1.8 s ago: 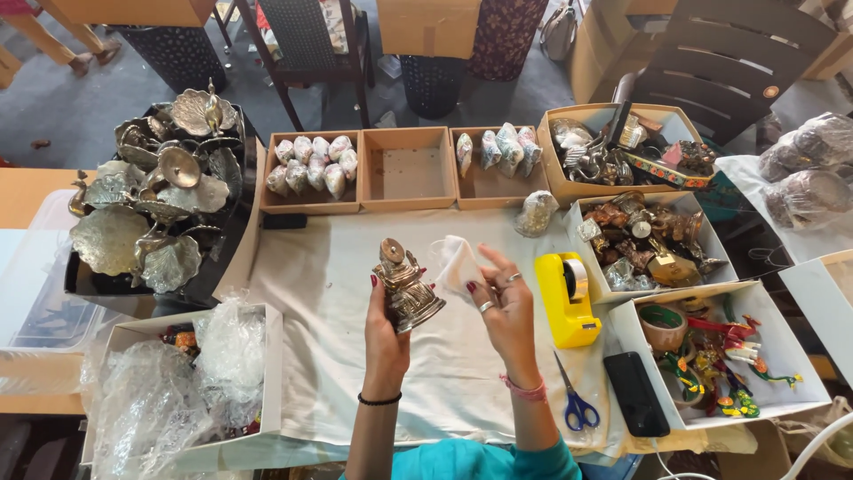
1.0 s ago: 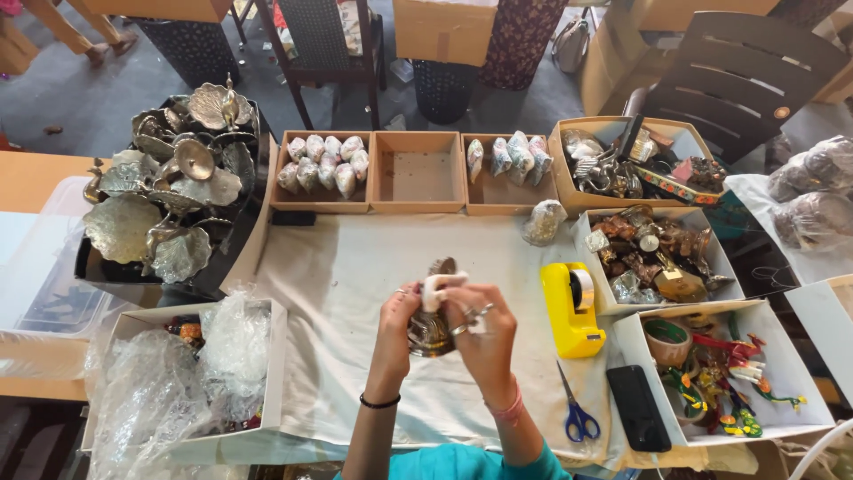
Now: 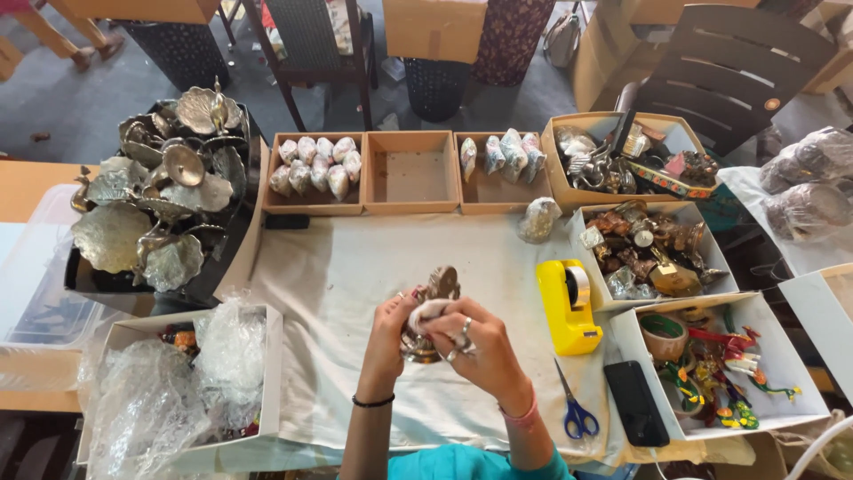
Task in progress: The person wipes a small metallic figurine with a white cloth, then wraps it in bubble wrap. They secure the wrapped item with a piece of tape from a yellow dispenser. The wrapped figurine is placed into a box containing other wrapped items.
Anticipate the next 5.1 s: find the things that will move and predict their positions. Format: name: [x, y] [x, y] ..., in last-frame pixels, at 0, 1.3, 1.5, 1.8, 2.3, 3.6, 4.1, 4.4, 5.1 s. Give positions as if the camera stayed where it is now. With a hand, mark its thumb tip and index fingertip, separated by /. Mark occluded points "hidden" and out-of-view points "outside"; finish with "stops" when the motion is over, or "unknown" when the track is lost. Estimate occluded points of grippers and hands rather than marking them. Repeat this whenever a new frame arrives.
small metallic figurine: [429, 313] [429, 306] [417, 289] [414, 286] [404, 291] [406, 302] [412, 304] [395, 294] [407, 292]
small white cloth: [429, 315] [446, 300] [429, 313] [422, 316] [426, 310] [426, 270] [423, 278] [422, 291] [446, 296]
left hand: [412, 292]/[433, 294] [407, 292]/[430, 289] [394, 289]/[421, 282] [389, 287]/[412, 284] [381, 287]/[406, 280] [377, 285]/[391, 282] [386, 290]/[400, 285] [372, 288]/[388, 278] [373, 284]/[389, 275]
right hand: [437, 321]/[437, 311] [448, 317]/[447, 309] [432, 337]/[433, 328] [426, 344]/[426, 336] [426, 337]/[426, 330] [401, 342]/[415, 279] [402, 348]/[426, 281] [410, 354]/[422, 294] [431, 311]/[422, 298]

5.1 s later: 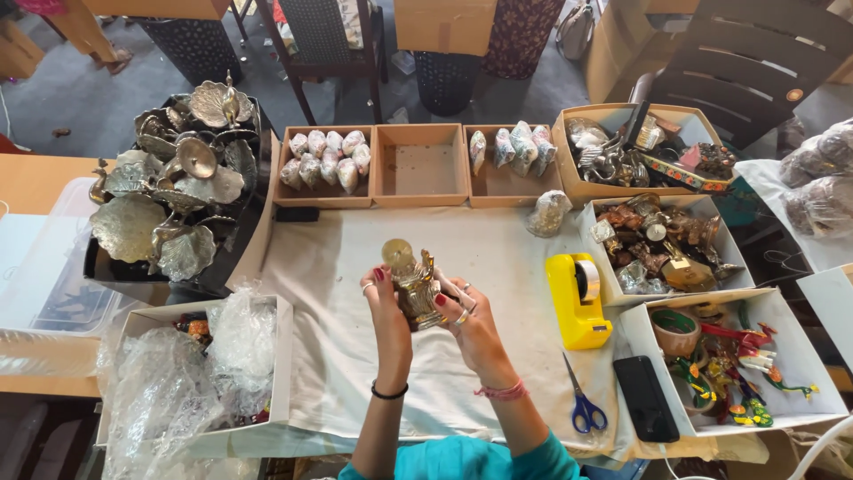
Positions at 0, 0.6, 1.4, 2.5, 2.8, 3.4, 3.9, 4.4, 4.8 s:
small metallic figurine: [412, 284] [408, 264] [439, 269] [427, 268] [432, 273] [447, 286] [436, 291] [442, 297] [425, 298]
small white cloth: [450, 288] [429, 276] [454, 292] [436, 299] [448, 304] [469, 265] [452, 288] [466, 266] [442, 266]
left hand: [378, 276]/[394, 268] [405, 280]/[422, 271] [431, 287]/[446, 275] [409, 276]/[433, 279] [414, 272]/[439, 279] [424, 277]/[456, 270] [419, 279]/[447, 281] [424, 282]/[454, 285] [408, 282]/[442, 284]
right hand: [435, 304]/[427, 290] [429, 310]/[427, 276] [422, 348]/[454, 272] [420, 354]/[435, 296] [443, 327]/[444, 306] [462, 309]/[498, 253] [434, 336]/[464, 267] [474, 303]/[474, 280] [427, 335]/[442, 276]

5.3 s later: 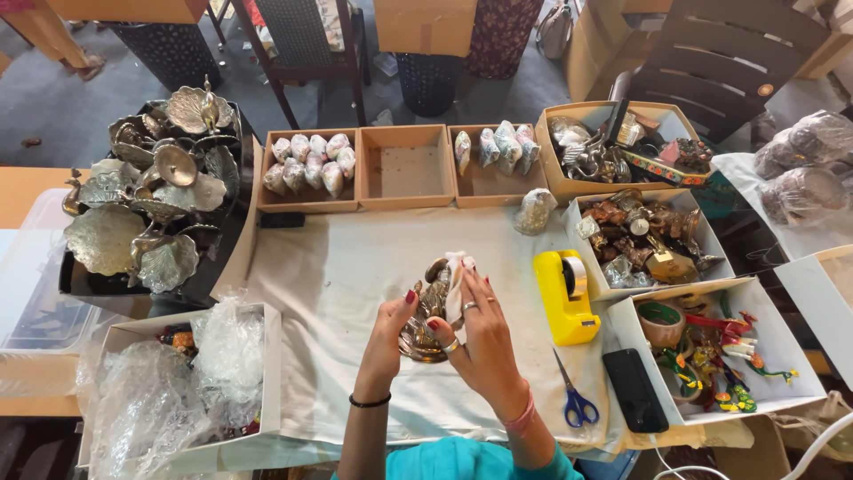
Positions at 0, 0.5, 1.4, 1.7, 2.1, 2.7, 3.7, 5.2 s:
small metallic figurine: [428, 315] [431, 332] [433, 334] [434, 332] [432, 329] [401, 284] [415, 297] [404, 274]
small white cloth: [457, 283] [460, 273] [448, 276] [447, 272] [443, 267] [425, 289] [459, 293] [424, 315]
left hand: [408, 292]/[437, 303] [421, 305]/[445, 304] [433, 300]/[448, 294] [429, 299]/[446, 289] [415, 299]/[428, 320] [382, 282]/[405, 275] [384, 283]/[413, 280] [402, 287]/[396, 274]
right hand: [431, 321]/[458, 269] [466, 304]/[466, 274] [452, 311]/[448, 306] [456, 305]/[450, 295] [452, 310]/[436, 288] [443, 319]/[427, 307] [457, 297]/[458, 292] [431, 325]/[429, 314]

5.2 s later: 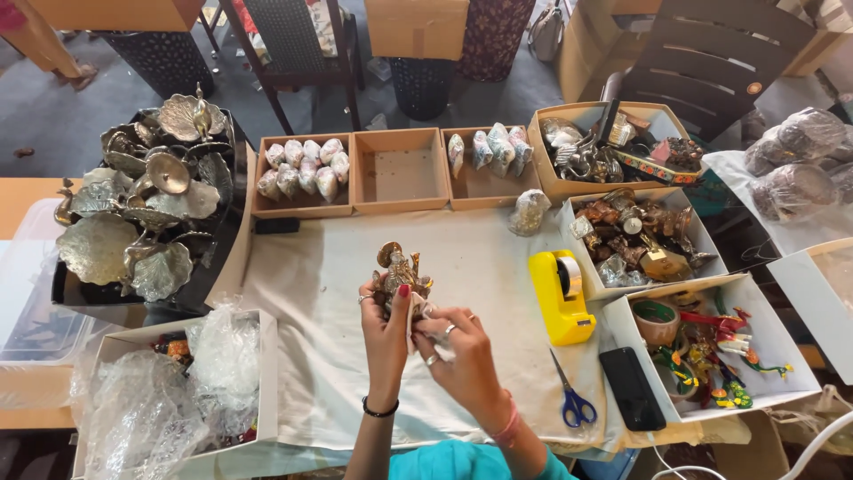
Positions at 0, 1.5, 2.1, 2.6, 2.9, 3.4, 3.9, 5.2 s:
small metallic figurine: [401, 277] [442, 297] [429, 296] [432, 312] [398, 297] [414, 305] [407, 308] [404, 307]
small white cloth: [421, 317] [459, 273] [434, 309] [438, 270] [417, 305] [443, 332] [445, 327] [441, 312]
left hand: [399, 290]/[393, 277] [417, 286]/[438, 287] [414, 296]/[431, 280] [408, 291]/[438, 285] [374, 286]/[412, 274] [384, 296]/[413, 291] [384, 290]/[398, 288] [376, 293]/[390, 288]
right hand: [429, 327]/[427, 317] [472, 294]/[472, 276] [451, 334]/[441, 323] [467, 300]/[463, 276] [440, 328]/[426, 315] [437, 321]/[436, 313] [449, 335]/[447, 331] [460, 323]/[458, 313]

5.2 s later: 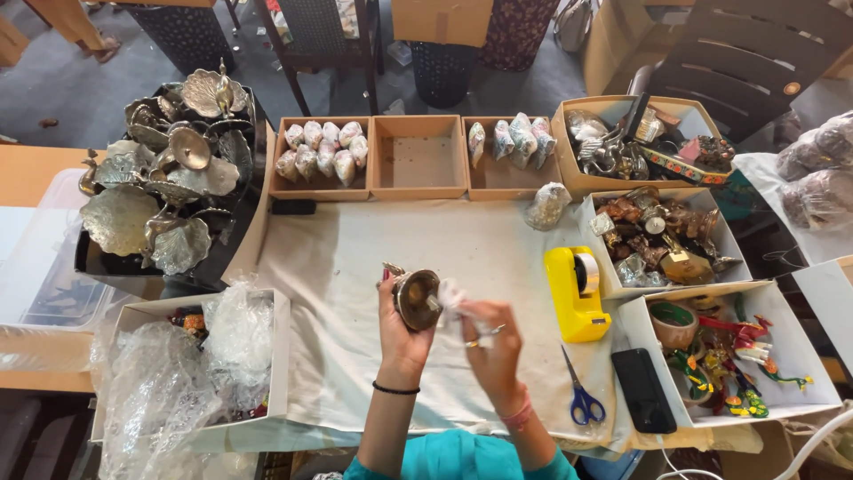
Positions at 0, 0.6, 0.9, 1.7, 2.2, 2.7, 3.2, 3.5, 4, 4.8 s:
small metallic figurine: [414, 296] [429, 291] [427, 301] [419, 292] [427, 293] [435, 279] [440, 281] [433, 284] stops
small white cloth: [452, 303] [462, 327] [448, 312] [438, 312] [453, 324] [501, 317] [544, 310] [537, 313] stops
clear bubble wrap sheet: [155, 388] [155, 388] [155, 388] [155, 388] [155, 388] [155, 388] [155, 388] [155, 388] [155, 388] [201, 357]
left hand: [387, 281]/[401, 277] [414, 280]/[433, 283] [411, 286]/[429, 287] [406, 284]/[422, 289] [420, 285]/[428, 286] [451, 291]/[423, 277] [460, 290]/[424, 268] [444, 353]/[415, 315] [326, 355]/[321, 345] [310, 383]/[299, 374]
right hand: [471, 315]/[469, 305] [458, 318]/[455, 304] [451, 305]/[447, 297] [436, 333]/[431, 325] [449, 315]/[448, 309] [512, 316]/[508, 312] [531, 334]/[537, 324] [520, 338]/[528, 319] [510, 346]/[522, 328] [490, 355]/[510, 338]

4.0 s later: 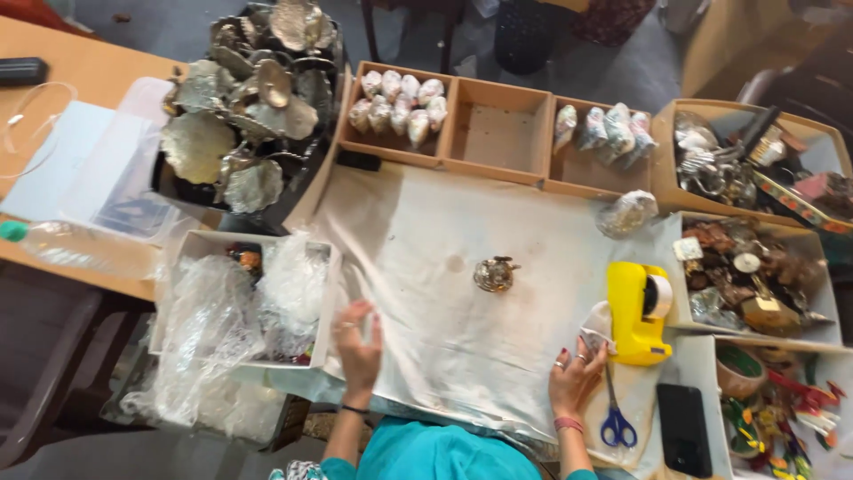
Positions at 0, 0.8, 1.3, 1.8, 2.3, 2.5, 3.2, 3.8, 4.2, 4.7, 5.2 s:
clear bubble wrap sheet: [207, 331] [270, 300] [438, 316] [440, 349] [447, 346] [451, 343] stops
smaller clear bubble wrap sheet: hidden [287, 297] [431, 310] [384, 276] [341, 281] [361, 298] [223, 290] [213, 293] stops
left hand: [384, 323]/[380, 312] [366, 348]/[357, 337] [463, 380]/[463, 358] [384, 323]/[393, 326] [358, 336]/[342, 325] [368, 351]/[355, 343] [251, 317]/[234, 305] [260, 312]/[237, 303] [249, 297]/[233, 289] [250, 298]/[241, 299] [241, 300]/[207, 297]
right hand: [562, 351]/[579, 337] [537, 354]/[562, 343] [471, 339]/[474, 332] [476, 353]/[477, 350] [489, 357]/[484, 354] [489, 353]/[486, 355] stops

